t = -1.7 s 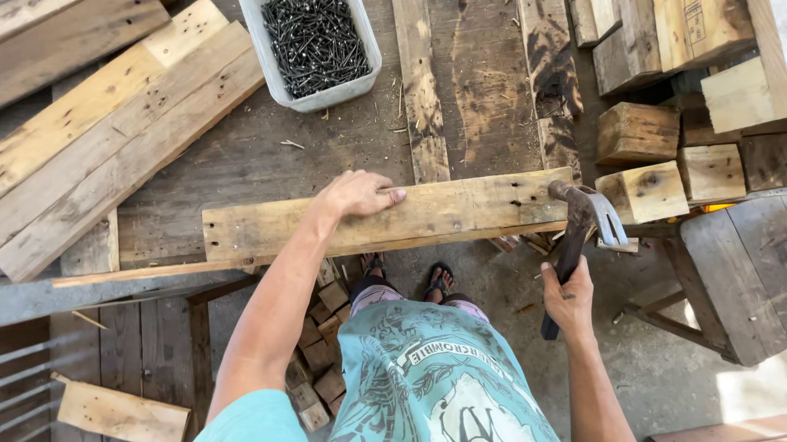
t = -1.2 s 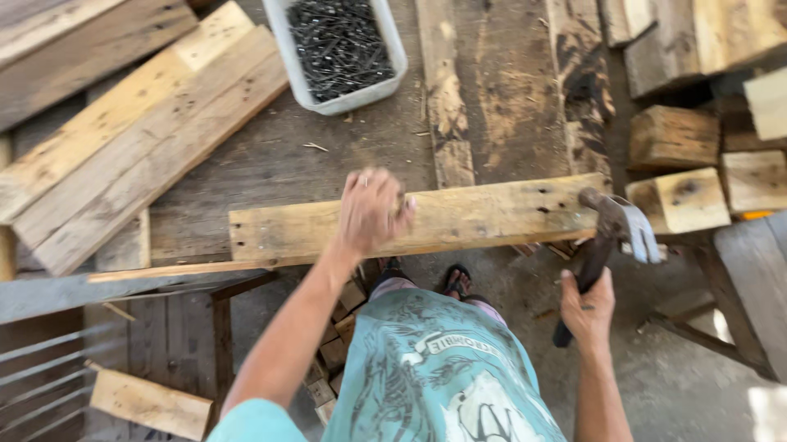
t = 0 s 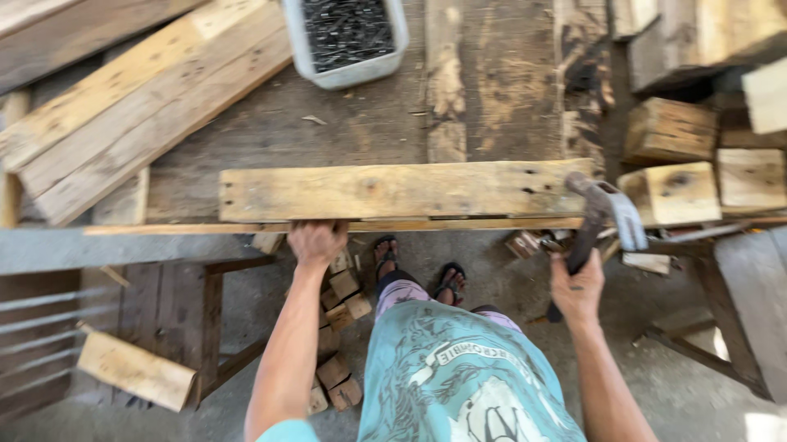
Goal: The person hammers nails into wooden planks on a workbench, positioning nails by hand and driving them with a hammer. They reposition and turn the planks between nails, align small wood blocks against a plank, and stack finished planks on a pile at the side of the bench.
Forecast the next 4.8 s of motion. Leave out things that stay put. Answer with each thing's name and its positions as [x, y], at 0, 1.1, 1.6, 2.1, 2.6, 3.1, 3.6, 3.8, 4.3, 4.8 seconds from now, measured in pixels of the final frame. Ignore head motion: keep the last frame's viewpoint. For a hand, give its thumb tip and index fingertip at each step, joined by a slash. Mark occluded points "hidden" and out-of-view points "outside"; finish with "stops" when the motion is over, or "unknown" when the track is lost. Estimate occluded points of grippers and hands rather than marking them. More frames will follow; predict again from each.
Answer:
claw hammer: [590, 230] [578, 227] [580, 232] [595, 233] [602, 247] [609, 264] [591, 270] [584, 272] [552, 315] [531, 316]
pale wooden plank with blocks attached: [408, 192] [408, 192] [408, 192] [408, 192] [407, 200] [402, 210] [400, 193] stops
left hand: [345, 217]/[337, 218] [459, 234]/[447, 237] [393, 240]/[357, 206] [299, 231]/[290, 229] [250, 191]/[238, 196] [250, 215]/[235, 212] [301, 127]/[296, 128] [353, 77]/[353, 69] [361, 61]/[361, 58] [371, 70]/[371, 66]
right hand: [557, 249]/[569, 250] [548, 246]/[558, 241] [545, 253]/[555, 256] [564, 256]/[574, 254] [565, 266]/[575, 271] [561, 285]/[572, 290] [544, 288]/[552, 294] [534, 291]/[542, 297] [506, 332]/[511, 339] [490, 336]/[495, 342]

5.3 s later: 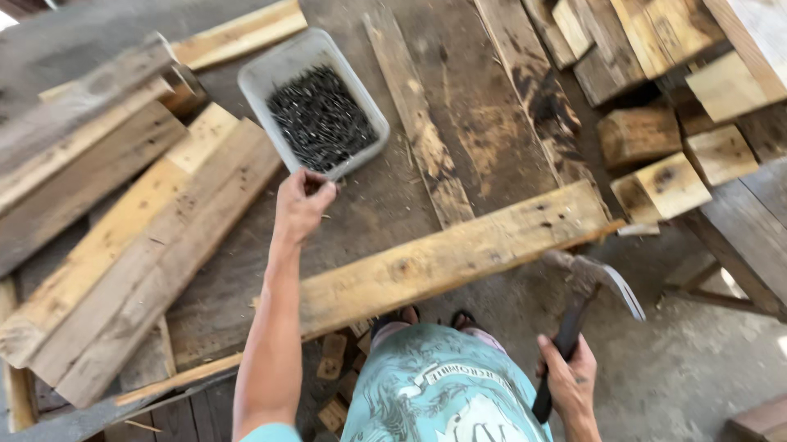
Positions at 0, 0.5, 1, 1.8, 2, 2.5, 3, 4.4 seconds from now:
claw hammer: [573, 313] [583, 314] [569, 305] [501, 281] [527, 283] [614, 306] [630, 292] [502, 299]
steel nail: hidden [407, 267] [424, 273] [429, 271] stops
left hand: [332, 186]/[328, 183] [398, 255]/[397, 243] [418, 250]/[416, 245] [437, 258]/[433, 253] [439, 265]/[425, 249] [409, 299]/[383, 232] [406, 292]/[385, 236] [424, 283]/[406, 224]
right hand: [541, 340]/[550, 344] [557, 347]/[565, 349] [552, 343]/[561, 342] [510, 319]/[528, 309] [528, 325]/[544, 324] [597, 338]/[605, 345] [612, 328]/[616, 333] [533, 310]/[522, 293]

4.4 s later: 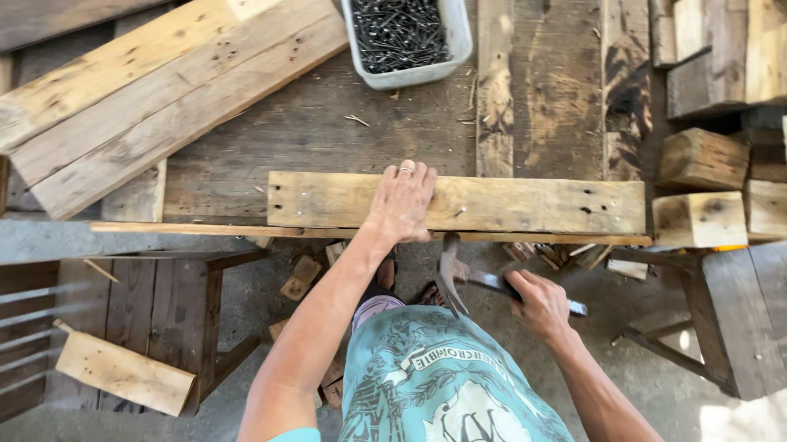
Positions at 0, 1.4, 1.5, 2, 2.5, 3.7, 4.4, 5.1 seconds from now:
claw hammer: [488, 281] [505, 329] [505, 326] [505, 316] [501, 318] [623, 243] [736, 339] [613, 306]
left hand: [424, 237]/[429, 174] [430, 228]/[441, 185] [430, 229]/[441, 187] [434, 223]/[444, 187] [436, 227]/[440, 188] [454, 190]/[440, 189] [453, 186]/[440, 185] [449, 185]/[437, 183]
right hand: [513, 301]/[511, 282] [497, 358]/[509, 352] [497, 355]/[508, 349] [497, 347]/[507, 340] [493, 349]/[503, 347] [596, 315]/[609, 303] [773, 328]/[786, 320] [568, 289]/[580, 286]

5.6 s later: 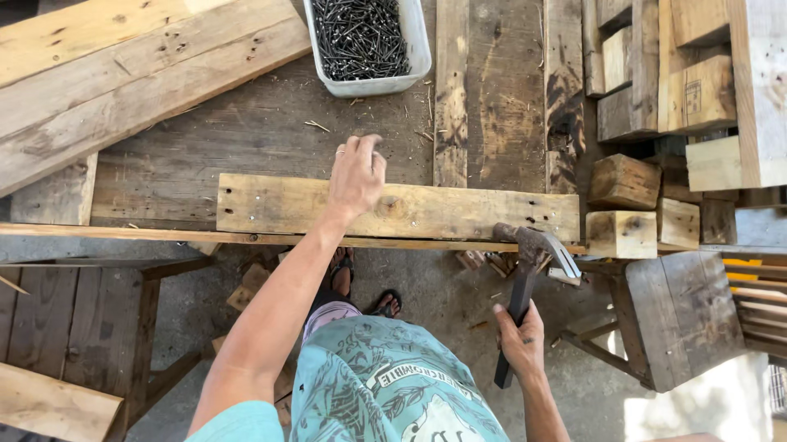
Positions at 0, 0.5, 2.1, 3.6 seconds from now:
claw hammer: [525, 280] [505, 284] [689, 263] [461, 264]
steel nail: hidden [409, 191] [426, 208] hidden
left hand: [382, 156]/[382, 142] [416, 194]/[418, 184] [390, 249]/[392, 176] [385, 252]/[390, 186]
right hand: [498, 306]/[507, 312] [479, 309]/[488, 313] [634, 305]/[608, 292] [456, 302]/[465, 303]

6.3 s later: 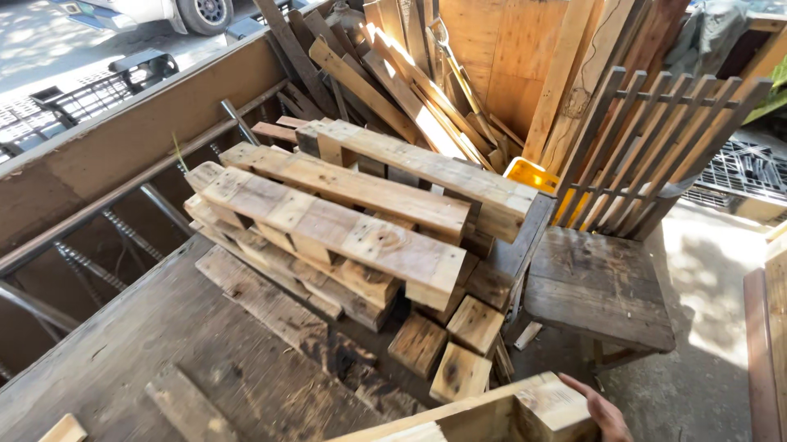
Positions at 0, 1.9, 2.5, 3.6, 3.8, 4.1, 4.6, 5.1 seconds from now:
pale wood block with dark knot: [460, 374] [460, 374] [460, 374] [469, 380] [483, 384] outside outside outside
pale wood block with nail holes: [475, 324] [475, 324] [475, 324] [489, 335] [515, 339] [490, 388] outside outside
dark weathered wood block: [489, 285] [489, 285] [489, 285] [510, 301] [550, 299] [536, 333] outside outside
left hand: [212, 399]/[178, 401] outside outside [476, 396]/[431, 391] [497, 398]/[452, 378] outside outside outside
right hand: [589, 385]/[554, 365] [407, 354]/[398, 316] outside [505, 305]/[508, 278] [549, 310]/[557, 281] [546, 345]/[551, 305] outside outside

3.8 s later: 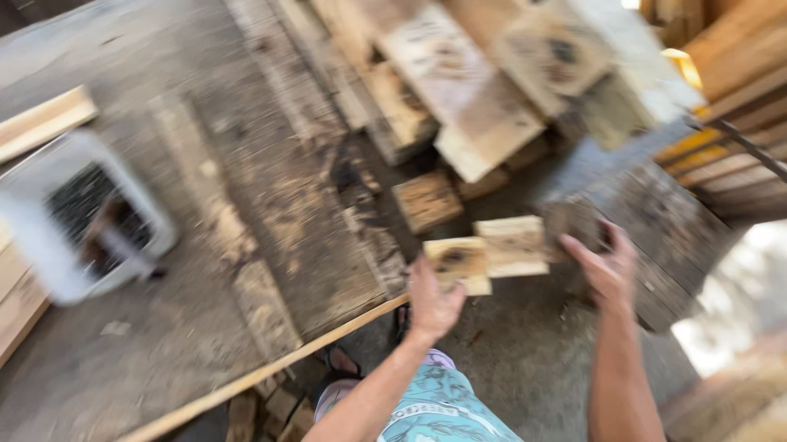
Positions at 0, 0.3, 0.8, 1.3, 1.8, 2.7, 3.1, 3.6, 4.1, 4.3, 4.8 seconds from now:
pale wood block with dark knot: [456, 265] [394, 293] [163, 374] [162, 357] [172, 358] [174, 354] [171, 356] [164, 358] [140, 380] [146, 380] [211, 371]
pale wood block with nail holes: [512, 246] [461, 271] [212, 336] [209, 325] [220, 324] [225, 326] [218, 329] [217, 331] [201, 348] [201, 348] [267, 349]
dark weathered wood block: [574, 230] [536, 251] [269, 297] [263, 298] [269, 301] [262, 302] [257, 306] [254, 310] [387, 273] [401, 275] [406, 269]
left hand: [461, 280]/[433, 245] [408, 303]/[368, 273] [181, 375]/[146, 361] [157, 354]/[124, 348] [210, 393]/[164, 315] [214, 375]/[187, 308] [213, 375]/[184, 309] [216, 376]/[182, 309] [202, 390]/[169, 326] [205, 394]/[175, 329] [266, 397]/[239, 324]
right hand: [564, 237]/[595, 216] [537, 265]/[570, 234] [278, 311]/[300, 254] [269, 316]/[291, 253] [278, 350]/[272, 259] [273, 342]/[231, 287] [273, 346]/[234, 279] [272, 339]/[232, 284] [405, 311]/[389, 239] [429, 307]/[396, 243] [416, 288]/[460, 207]

